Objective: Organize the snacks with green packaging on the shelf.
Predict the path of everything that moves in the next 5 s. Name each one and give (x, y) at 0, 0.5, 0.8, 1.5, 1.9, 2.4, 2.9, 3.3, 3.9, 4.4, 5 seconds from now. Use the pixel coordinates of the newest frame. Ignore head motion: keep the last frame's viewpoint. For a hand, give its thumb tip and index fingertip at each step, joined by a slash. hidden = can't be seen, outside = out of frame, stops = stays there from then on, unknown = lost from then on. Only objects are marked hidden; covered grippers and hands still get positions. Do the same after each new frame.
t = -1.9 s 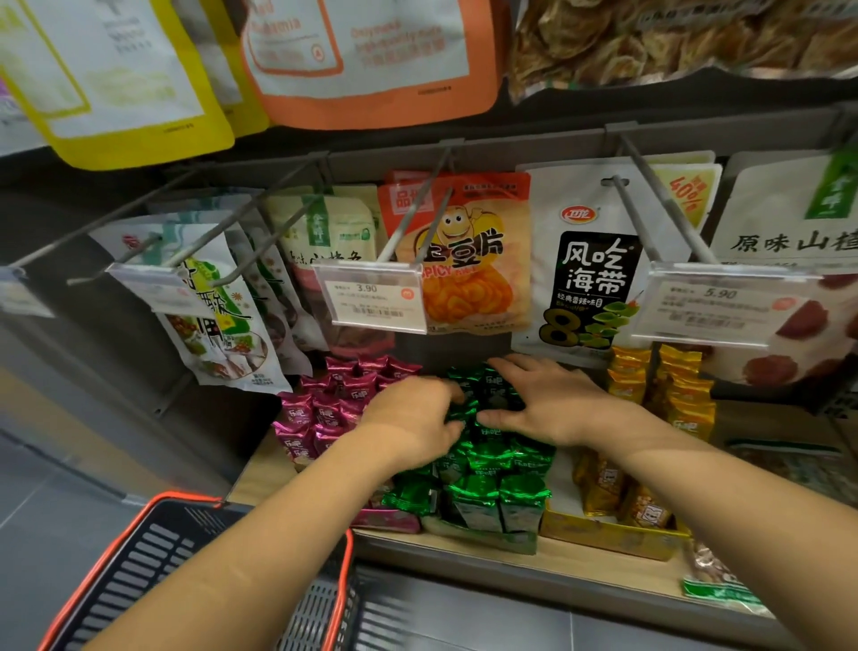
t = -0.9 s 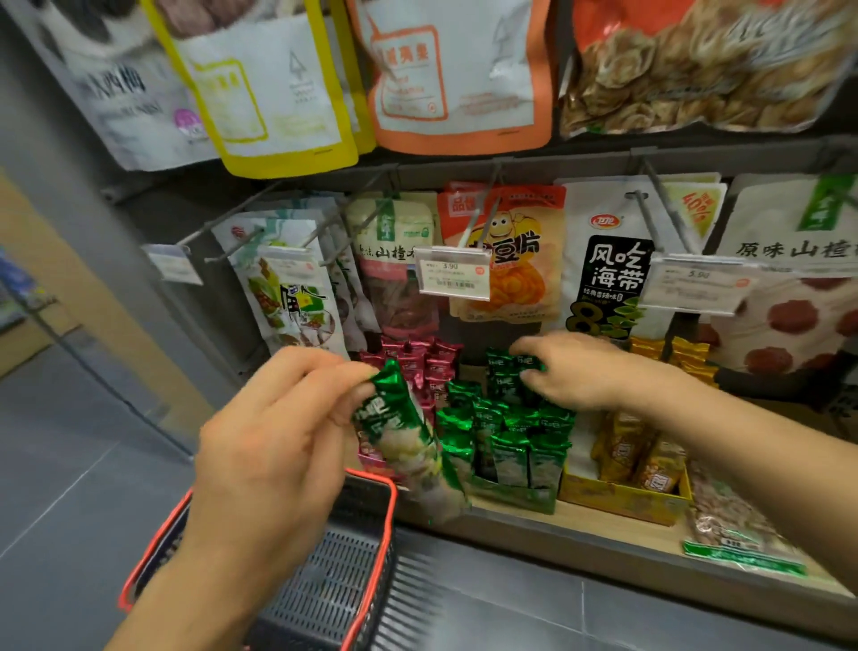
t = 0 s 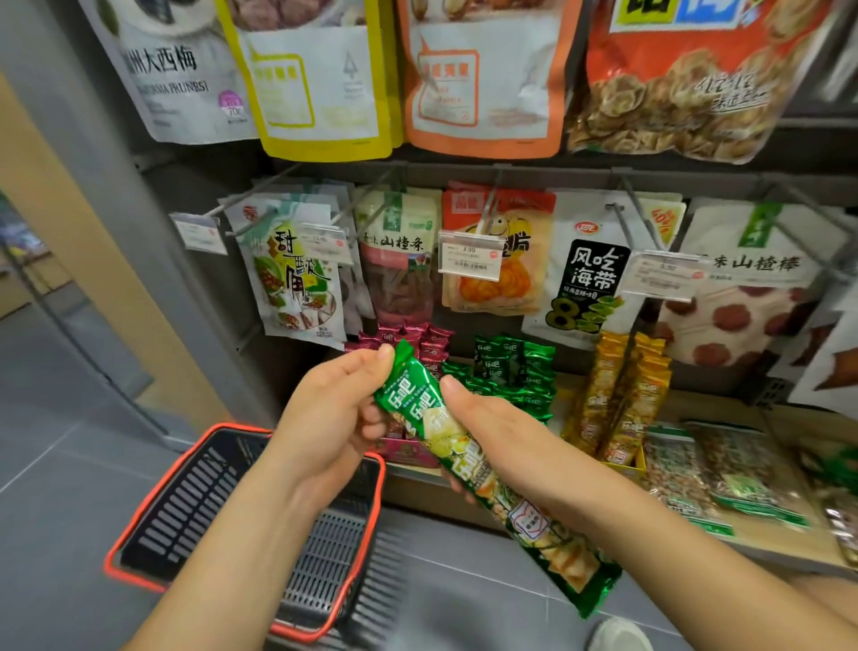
long green snack packet: (493, 481) (486, 459) (490, 467) (436, 427) (431, 446) (444, 433) (498, 382) (497, 381) (501, 421) (511, 419) (476, 444)
left hand: (395, 349)/(401, 374) (428, 370)/(435, 370) (400, 361)/(420, 365) (401, 349)/(394, 350) (392, 333)/(393, 341) (476, 400)/(469, 369) (492, 429)/(480, 395) (441, 438)/(432, 389) (466, 444)/(454, 390) (447, 391)/(450, 356) (419, 362)/(428, 382)
right hand: (433, 377)/(411, 441) (447, 409)/(446, 414) (438, 415)/(425, 391) (441, 421)/(447, 446) (423, 472)/(422, 428) (452, 419)/(455, 363) (517, 354)/(531, 337) (557, 351)/(555, 338) (464, 451)/(475, 422) (474, 449)/(502, 411) (440, 475)/(469, 429)

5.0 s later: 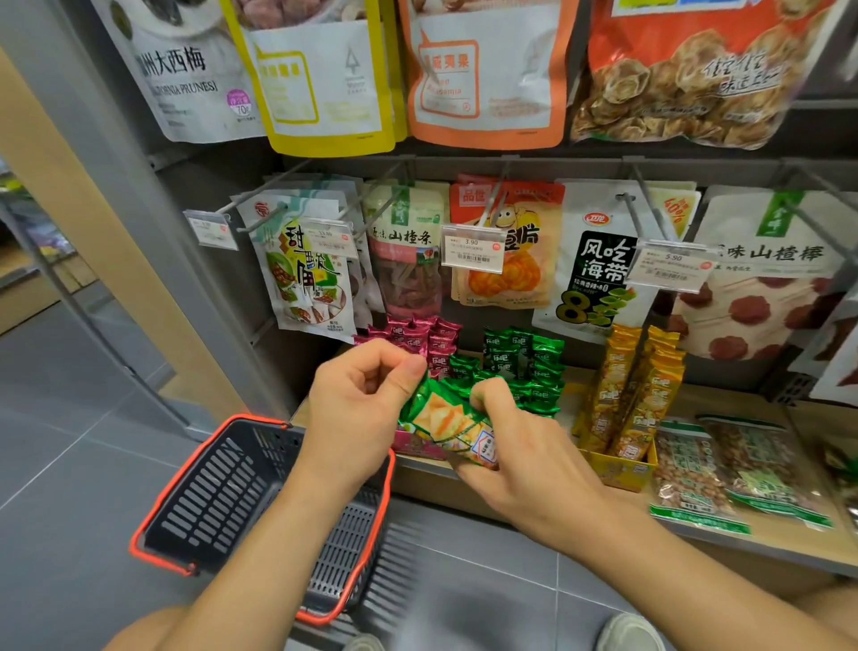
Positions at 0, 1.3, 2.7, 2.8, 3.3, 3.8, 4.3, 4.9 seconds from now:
long green snack packet: (476, 435) (460, 389) (425, 380) (426, 352) (480, 308) (491, 338) (496, 348) hidden
left hand: (420, 354)/(428, 373) (372, 380)/(380, 377) (405, 343)/(386, 318) (406, 333)/(386, 307) (461, 306)/(452, 290) (478, 332)/(487, 314) (481, 363)/(489, 351) (493, 370)/(500, 363)
right hand: (441, 466)/(470, 420) (539, 391)/(517, 357) (521, 347)/(509, 347) (522, 350)/(502, 336) (528, 367)/(535, 366) (513, 363)/(524, 364) (511, 369)/(510, 345) (517, 375)/(515, 353)

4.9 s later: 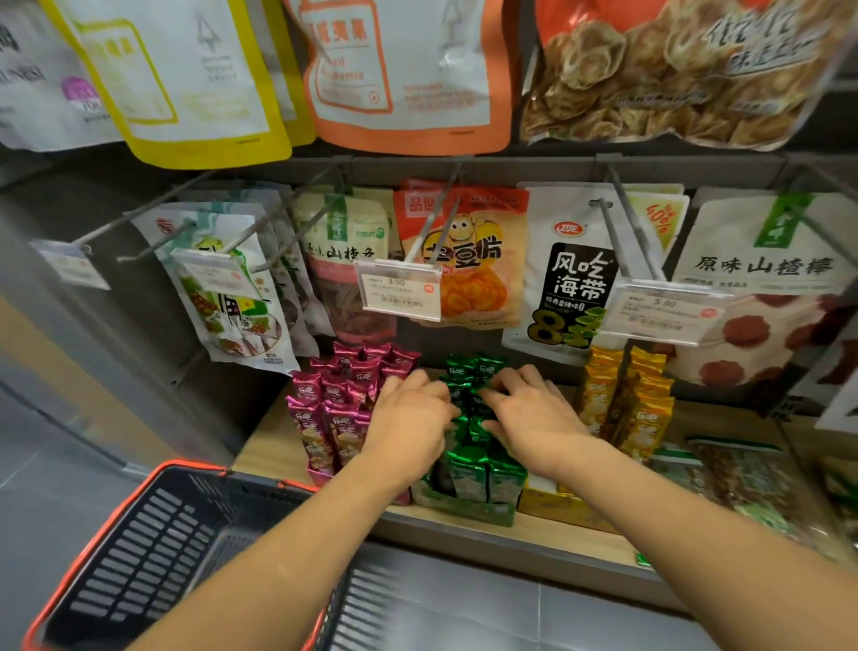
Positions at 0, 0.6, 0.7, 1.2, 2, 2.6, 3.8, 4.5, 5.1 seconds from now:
long green snack packet: hidden (351, 555) (366, 623) (392, 648) (392, 589) (398, 576) (328, 484) (462, 519) (475, 480)
left hand: (452, 413)/(462, 402) (281, 412)/(283, 411) (291, 444)/(256, 465) (267, 459)/(288, 472) (279, 443)/(295, 401) (359, 460)/(374, 459) (315, 428)/(314, 423) (428, 617)/(446, 544) (365, 564)/(346, 494)
right hand: (481, 417)/(480, 388) (458, 410)/(453, 401) (407, 422)/(401, 410) (299, 583)/(312, 566) (359, 568)/(367, 558) (383, 524)/(380, 546) (382, 539)/(354, 501) (486, 429)/(513, 399) (564, 401)/(573, 413)

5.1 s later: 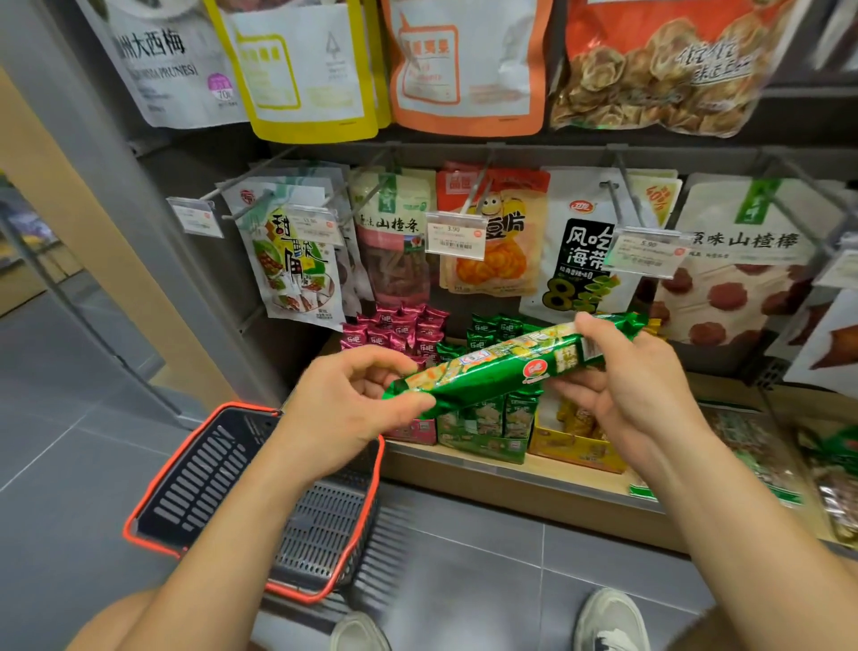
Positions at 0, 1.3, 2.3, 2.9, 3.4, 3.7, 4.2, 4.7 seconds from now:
long green snack packet: (509, 365) (452, 381) (479, 387) (517, 308) (481, 323) (475, 339) hidden hidden
left hand: (436, 407)/(421, 368) (328, 350)/(354, 355) (407, 462)/(407, 407) (453, 357)/(452, 334) (475, 403)/(482, 383) (475, 411)/(472, 371) (465, 396)/(463, 373) (456, 365)/(459, 357)
right hand: (574, 316)/(580, 328) (509, 397)/(517, 358) (528, 357)/(527, 318) (539, 316)/(540, 277) (479, 299)/(476, 262) (480, 340)/(476, 307) (465, 366)/(476, 353) (480, 378)/(476, 341)

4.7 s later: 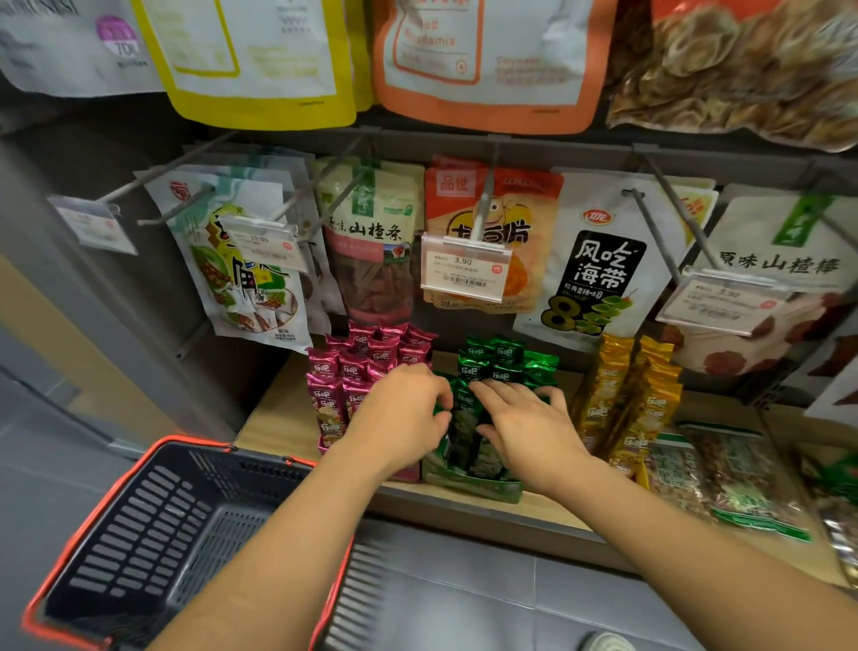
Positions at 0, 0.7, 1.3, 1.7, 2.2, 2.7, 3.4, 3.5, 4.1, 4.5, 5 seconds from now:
long green snack packet: hidden (439, 433) (439, 547) (412, 501) (368, 452) (365, 447) (363, 509) (359, 537) (440, 433) (441, 484) (446, 440)
left hand: (449, 409)/(452, 397) (426, 412)/(434, 411) (330, 338)/(339, 355) (286, 344)/(299, 355) (284, 343)/(305, 356) (317, 356)/(320, 349) (396, 432)/(389, 400) (422, 476)/(430, 428) (441, 476)/(427, 417) (418, 512)/(427, 458) (361, 482)/(357, 422)
right hand: (476, 420)/(470, 374) (469, 443)/(456, 399) (384, 472)/(382, 523) (407, 471)/(399, 513) (368, 464)/(382, 446) (366, 467)/(373, 449) (375, 422)/(363, 408) (368, 433)/(358, 420) (474, 368)/(461, 372) (448, 531)/(433, 432) (511, 461)/(503, 408)

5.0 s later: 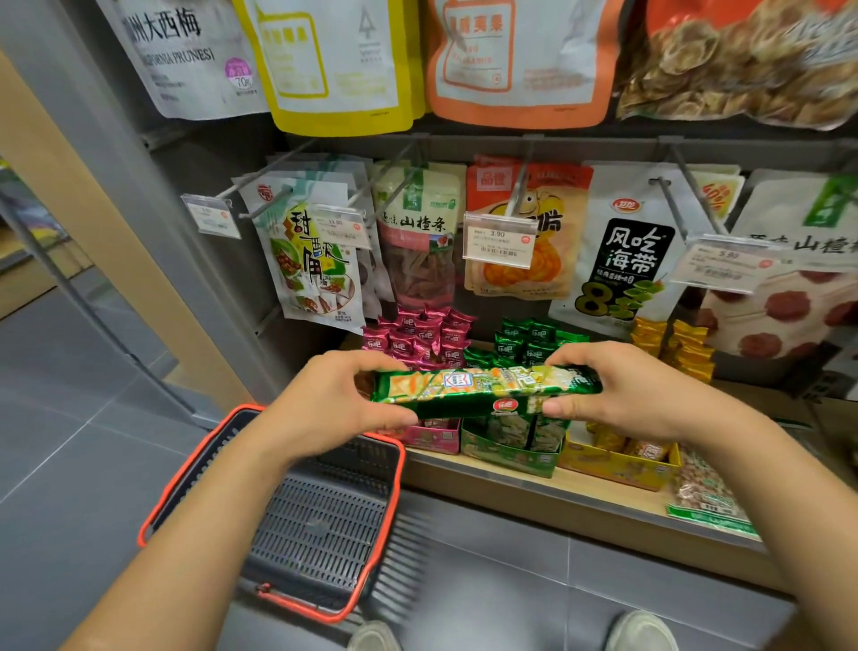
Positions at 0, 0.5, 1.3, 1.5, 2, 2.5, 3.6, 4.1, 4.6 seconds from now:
long green snack packet: (483, 389) (478, 374) (480, 369) (504, 385) (533, 426) (513, 396) (479, 386) hidden hidden
left hand: (412, 418)/(409, 373) (366, 322)/(386, 364) (377, 369)/(400, 358) (417, 426)/(434, 394) (467, 484)/(476, 433) (462, 396)/(483, 371) (472, 399)/(466, 392) (453, 394)/(456, 397) (450, 385)/(468, 366)
right hand: (538, 406)/(533, 367) (552, 331)/(539, 399) (556, 353)/(541, 335) (580, 314)/(556, 312) (539, 406)/(523, 365) (512, 399)/(504, 355) (489, 374)/(481, 355) (490, 376)/(482, 366) (638, 298)/(626, 290)

